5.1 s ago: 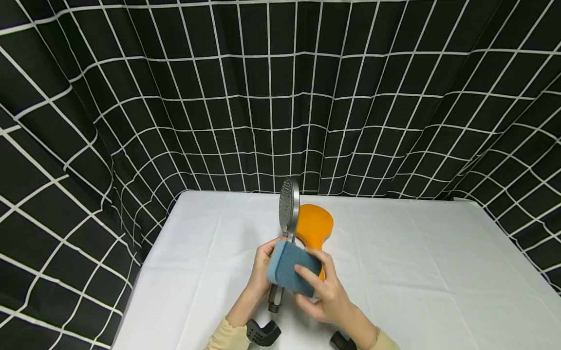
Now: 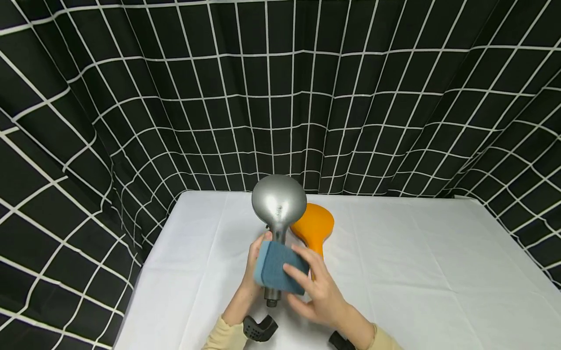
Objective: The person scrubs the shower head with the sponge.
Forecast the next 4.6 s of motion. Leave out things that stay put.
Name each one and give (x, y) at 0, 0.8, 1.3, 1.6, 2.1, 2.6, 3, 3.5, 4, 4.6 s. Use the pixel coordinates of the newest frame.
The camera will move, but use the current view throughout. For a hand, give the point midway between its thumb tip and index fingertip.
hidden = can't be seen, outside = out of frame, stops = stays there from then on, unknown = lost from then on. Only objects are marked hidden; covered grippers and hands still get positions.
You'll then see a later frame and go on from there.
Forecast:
gray shower head: hidden (279, 227) (283, 232) (279, 230) (282, 226) (275, 231) (275, 227) (263, 222) (264, 236) (264, 241)
blue sponge: (281, 267) (297, 235) (290, 265) (294, 244) (290, 255) (276, 299) (293, 240) (291, 277) (347, 248) (349, 256)
right hand: (292, 276) (307, 249) (304, 274) (305, 259) (302, 267) (292, 297) (302, 253) (302, 283) (353, 254) (355, 262)

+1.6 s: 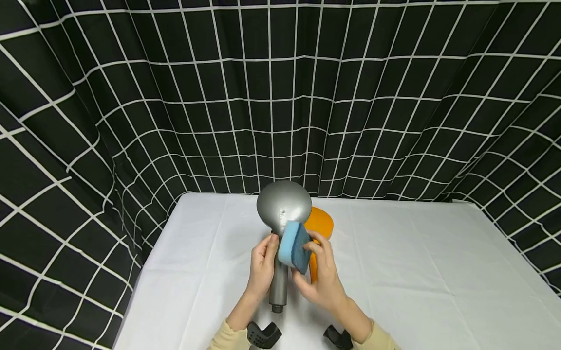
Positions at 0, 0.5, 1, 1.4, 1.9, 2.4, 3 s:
gray shower head: (280, 231) (283, 228) (275, 233) (275, 229) (264, 224) (264, 238) (264, 243)
blue sponge: (295, 246) (291, 256) (276, 301) (294, 242) (292, 279) (347, 250) (348, 259)
left hand: (284, 245) (288, 240) (280, 237) (286, 236) (269, 230) (266, 241) (267, 247)
right hand: (305, 260) (302, 269) (293, 298) (302, 255) (302, 285) (352, 256) (354, 264)

